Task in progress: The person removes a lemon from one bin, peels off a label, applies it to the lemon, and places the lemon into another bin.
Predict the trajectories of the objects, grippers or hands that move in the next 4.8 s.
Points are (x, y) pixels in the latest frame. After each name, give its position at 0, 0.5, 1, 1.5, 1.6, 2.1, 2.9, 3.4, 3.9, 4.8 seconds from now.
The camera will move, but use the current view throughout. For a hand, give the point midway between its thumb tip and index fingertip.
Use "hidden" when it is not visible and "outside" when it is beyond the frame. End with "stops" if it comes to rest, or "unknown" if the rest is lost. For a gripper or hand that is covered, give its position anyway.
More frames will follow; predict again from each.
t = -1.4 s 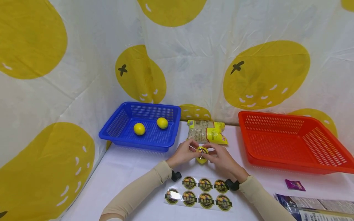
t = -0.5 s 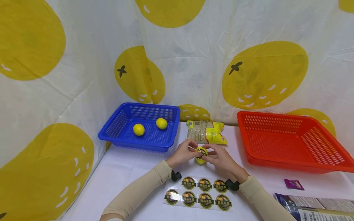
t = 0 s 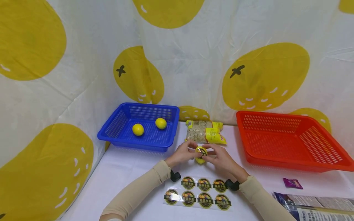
yellow lemon: (201, 157) (201, 156) (201, 155) (201, 155) (201, 156) (202, 155) (202, 155) (204, 155) (214, 145) (242, 132)
round black and gold sticker: (201, 152) (201, 152) (201, 153) (202, 153) (201, 154) (203, 153) (203, 154) (205, 154) (215, 143) (244, 131)
left hand: (203, 151) (204, 153) (206, 155) (206, 156) (206, 156) (207, 156) (208, 156) (209, 156) (219, 146) (249, 134)
right hand: (206, 153) (206, 153) (206, 153) (216, 151) (221, 150) (258, 143) (314, 151) (335, 157) (338, 159) (344, 160)

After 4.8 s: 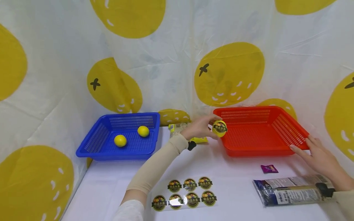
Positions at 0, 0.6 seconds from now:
yellow lemon: (219, 129) (237, 126)
round black and gold sticker: (220, 128) (239, 125)
left hand: (225, 130) (243, 127)

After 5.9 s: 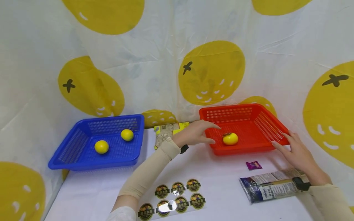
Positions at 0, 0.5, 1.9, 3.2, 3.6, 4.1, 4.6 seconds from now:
left hand: (221, 137) (200, 140) (166, 166) (116, 159) (105, 148) (102, 140) (102, 138)
right hand: (283, 138) (280, 137) (214, 150) (151, 147) (141, 146) (139, 147) (139, 149)

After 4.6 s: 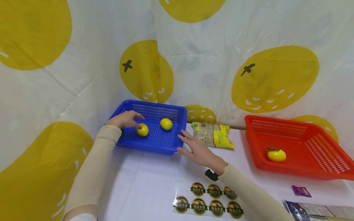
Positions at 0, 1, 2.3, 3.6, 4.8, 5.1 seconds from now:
yellow lemon: (142, 130) (144, 130) (148, 130) (178, 133) (217, 149) (217, 150)
left hand: (146, 124) (148, 130) (152, 131) (184, 136) (225, 153) (226, 154)

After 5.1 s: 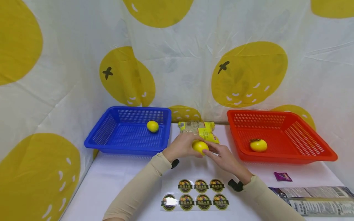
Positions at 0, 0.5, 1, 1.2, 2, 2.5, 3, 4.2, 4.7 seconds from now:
yellow lemon: (200, 147) (200, 151) (197, 157) stops
left hand: (208, 150) (204, 152) (200, 158) (201, 158) (201, 157) (201, 157) (200, 158) (192, 178) (188, 184)
right hand: (206, 147) (205, 150) (203, 155) (203, 155) (204, 155) (211, 157) (216, 166) (200, 183) (199, 186)

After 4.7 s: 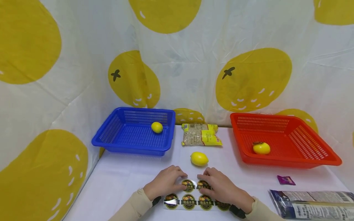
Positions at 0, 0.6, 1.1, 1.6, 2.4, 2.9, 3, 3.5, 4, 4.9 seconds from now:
round black and gold sticker: (188, 185) (188, 185) (188, 185) (189, 187) (189, 187) (189, 185) (189, 184) (189, 180) (189, 176) (191, 169)
left hand: (191, 184) (192, 186) (192, 186) (191, 186) (192, 187) (191, 185) (191, 184) (191, 180) (190, 176) (193, 168)
right hand: (202, 186) (202, 187) (201, 187) (202, 188) (201, 188) (201, 187) (201, 187) (201, 187) (204, 184) (206, 158)

